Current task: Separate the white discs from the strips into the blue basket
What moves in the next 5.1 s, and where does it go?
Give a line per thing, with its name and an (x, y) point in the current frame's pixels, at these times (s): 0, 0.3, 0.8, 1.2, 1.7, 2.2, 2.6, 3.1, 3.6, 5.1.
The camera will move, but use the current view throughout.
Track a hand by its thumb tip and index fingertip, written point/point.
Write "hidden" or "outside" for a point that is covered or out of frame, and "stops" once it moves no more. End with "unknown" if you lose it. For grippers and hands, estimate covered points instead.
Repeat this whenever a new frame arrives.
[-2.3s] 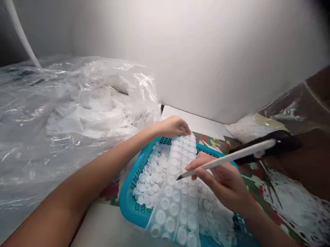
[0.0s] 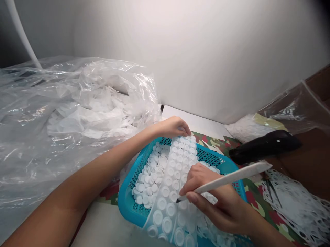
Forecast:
white-handled craft knife: (224, 180) (213, 190) (231, 164) (219, 179) (207, 187) (212, 178) (181, 204) (213, 184) (210, 205) (228, 208)
right hand: (189, 197)/(183, 201) (180, 202)/(177, 206) (203, 185)/(201, 198) (190, 201)/(190, 209) (185, 209)/(190, 217) (193, 200)/(204, 211) (181, 221)/(191, 223) (195, 215)/(200, 224) (185, 230)/(193, 234) (184, 227)/(186, 227)

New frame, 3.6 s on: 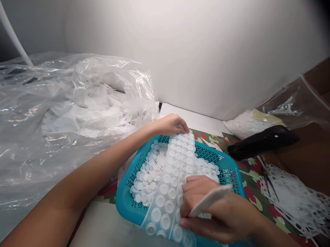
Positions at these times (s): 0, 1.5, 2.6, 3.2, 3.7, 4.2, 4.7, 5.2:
white-handled craft knife: (207, 201) (225, 204) (237, 211) (247, 221) (228, 206) (230, 211) (208, 225) (232, 193)
translucent strip of white discs: (175, 185) (175, 185) (175, 185) (175, 185) (174, 183) (174, 183) (175, 174) (174, 183)
right hand: (183, 227)/(190, 231) (181, 224)/(183, 224) (180, 228)/(176, 219) (183, 236)/(176, 221) (181, 217)/(170, 212) (180, 220)/(167, 212) (174, 226)/(168, 222) (188, 208)/(174, 203)

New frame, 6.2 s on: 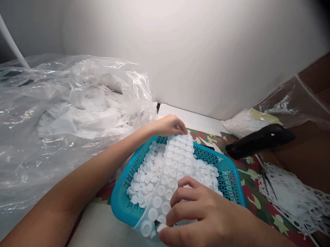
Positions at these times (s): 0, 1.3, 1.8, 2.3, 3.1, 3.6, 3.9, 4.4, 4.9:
white-handled craft knife: (162, 228) (247, 222) (229, 214) (206, 226) (225, 199) (217, 196) (215, 195) (207, 196) (205, 198)
right hand: outside/(161, 240) (188, 236)/(175, 228) (180, 232)/(178, 233) (174, 237)/(176, 239) (185, 218)/(181, 224) (182, 218)/(180, 224) (182, 218)/(179, 222) (179, 221)/(177, 225) (178, 223)/(179, 226)

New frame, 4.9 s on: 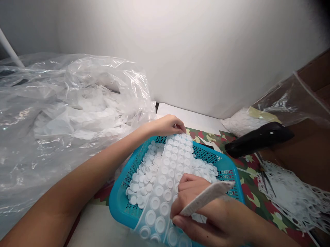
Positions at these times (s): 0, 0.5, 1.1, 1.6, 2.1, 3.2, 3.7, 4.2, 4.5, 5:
white-handled craft knife: (204, 198) (204, 198) (204, 198) (202, 196) (202, 196) (194, 196) stops

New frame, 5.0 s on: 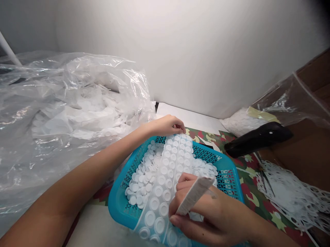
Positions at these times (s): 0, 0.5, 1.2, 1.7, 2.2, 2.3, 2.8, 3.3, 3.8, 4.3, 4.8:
white-handled craft knife: (193, 196) (193, 196) (193, 196) (198, 195) (222, 181) (230, 173) (187, 175) (203, 186) (218, 200) (212, 200) (216, 186)
right hand: (175, 224)/(177, 226) (175, 223)/(178, 227) (175, 223)/(177, 227) (177, 222)/(179, 227) (185, 204)/(180, 210) (187, 192)/(180, 191) (177, 193)/(179, 201) (174, 201)/(168, 204) (175, 207)/(167, 205) (173, 206)/(165, 204) (179, 201)/(171, 201)

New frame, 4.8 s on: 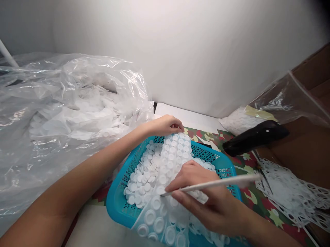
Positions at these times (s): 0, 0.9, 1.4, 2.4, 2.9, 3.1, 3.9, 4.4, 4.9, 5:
white-handled craft knife: (211, 184) (228, 211) (208, 229) (221, 200) (204, 220) (200, 215) (215, 190) (224, 214) outside outside
translucent strip of white discs: (169, 178) (169, 184) (167, 181) (169, 184) (167, 183) (167, 183) (170, 186) stops
right hand: (175, 199)/(167, 200) (175, 220)/(165, 216) (164, 226)/(156, 220) (176, 219)/(170, 219) (165, 225)/(164, 224) (164, 230)/(165, 225) (182, 213)/(181, 228) (176, 244)/(169, 238) outside outside

